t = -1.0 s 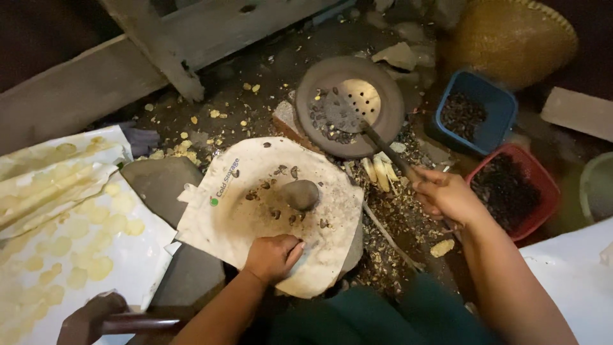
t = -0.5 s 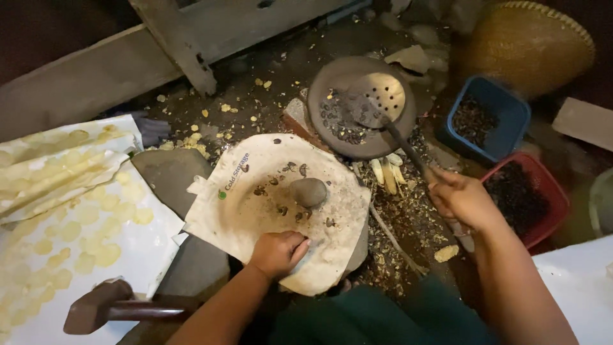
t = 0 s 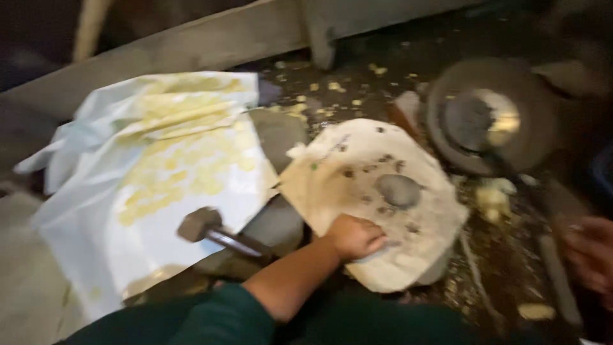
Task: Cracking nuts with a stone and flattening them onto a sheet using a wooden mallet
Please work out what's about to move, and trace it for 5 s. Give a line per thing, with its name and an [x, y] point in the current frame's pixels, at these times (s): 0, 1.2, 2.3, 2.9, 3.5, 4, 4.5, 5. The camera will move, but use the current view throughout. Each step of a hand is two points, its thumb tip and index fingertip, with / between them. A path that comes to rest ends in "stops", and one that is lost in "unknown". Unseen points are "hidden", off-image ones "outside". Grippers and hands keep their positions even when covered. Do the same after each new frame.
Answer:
perforated metal ladle with wooden handle: [503, 168] [496, 152] [509, 152] [528, 131] [543, 168] [539, 166] [501, 154] [501, 154]
round gray pounding stone: [397, 191] [397, 191] [397, 191] [397, 191] [397, 191] [397, 191] [397, 191] [405, 205]
small bunch of dark roasted nuts: hidden [475, 118] [490, 120] [483, 101] [368, 198] [364, 199] [352, 195] [373, 204]
left hand: [386, 241]/[378, 238] [381, 242]/[371, 241] [415, 174]/[404, 192] [425, 112]/[428, 120] [371, 192]/[376, 186] [350, 201]/[365, 170] [353, 202]/[352, 182] [369, 205]/[367, 193]
right hand: [551, 230]/[549, 217] [555, 223]/[554, 208] [556, 234]/[563, 216] [589, 262]/[602, 232] [575, 232]/[575, 216] [552, 242]/[564, 204] [452, 203]/[456, 184] [392, 213]/[398, 190]

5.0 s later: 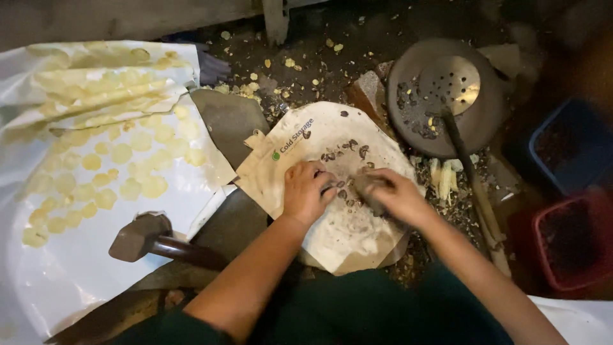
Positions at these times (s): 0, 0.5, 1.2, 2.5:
round gray pounding stone: [370, 188] [341, 183] [342, 180] [345, 174]
small bunch of dark roasted nuts: [338, 189] [325, 181] stops
left hand: [334, 191]/[332, 179] [320, 185]/[326, 175] stops
right hand: [360, 199]/[363, 174] [340, 197]/[342, 172] [342, 195]/[346, 169] [343, 182]/[347, 162]

